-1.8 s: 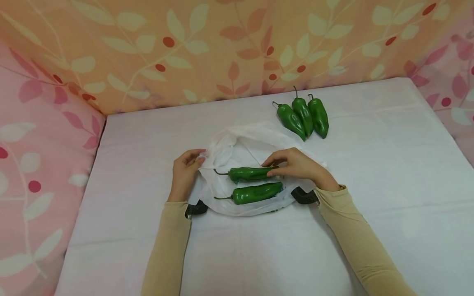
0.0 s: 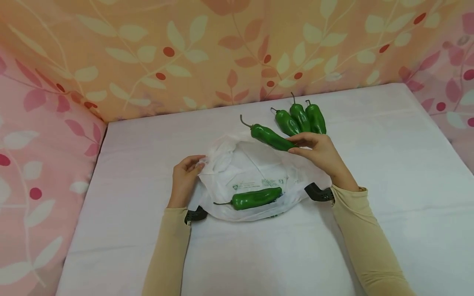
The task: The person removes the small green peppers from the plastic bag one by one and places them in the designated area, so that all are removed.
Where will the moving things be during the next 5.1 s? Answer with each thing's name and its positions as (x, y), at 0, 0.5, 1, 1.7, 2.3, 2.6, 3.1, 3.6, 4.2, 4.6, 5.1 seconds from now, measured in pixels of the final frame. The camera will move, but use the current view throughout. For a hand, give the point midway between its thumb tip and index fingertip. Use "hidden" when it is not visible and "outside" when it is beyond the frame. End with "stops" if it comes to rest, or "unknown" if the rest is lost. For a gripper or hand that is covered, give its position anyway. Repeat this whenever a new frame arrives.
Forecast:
green pepper: (272, 138) (284, 129) (304, 119) (329, 114) (337, 127) (334, 126) (334, 125) (330, 122) stops
right hand: (288, 146) (299, 138) (318, 129) (337, 125) (343, 134) (342, 133) (344, 138) (340, 133) (338, 132) (342, 131) (333, 124)

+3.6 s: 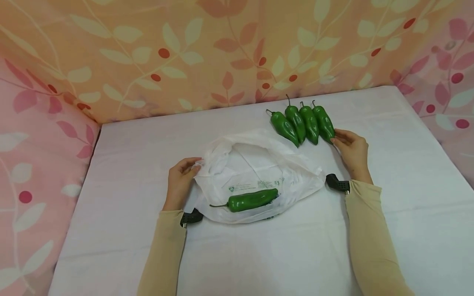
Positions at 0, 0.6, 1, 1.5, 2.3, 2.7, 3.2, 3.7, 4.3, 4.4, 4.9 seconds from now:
green pepper: (252, 200) (252, 200) (252, 200) (252, 200) (252, 200) (252, 200) (251, 199) (252, 199) (252, 195) (252, 194) (252, 190)
right hand: (334, 134) (332, 133) (336, 132) (327, 125) (279, 168) (270, 180) (262, 195) (261, 199) (261, 196) (261, 196) (263, 187)

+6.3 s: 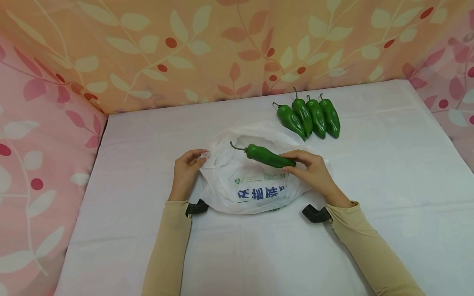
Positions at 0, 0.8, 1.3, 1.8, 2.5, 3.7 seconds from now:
green pepper: (269, 157) (294, 135) (313, 125) (328, 119) (338, 110) (345, 118)
right hand: (282, 165) (307, 146) (324, 137) (337, 132) (344, 121) (354, 124)

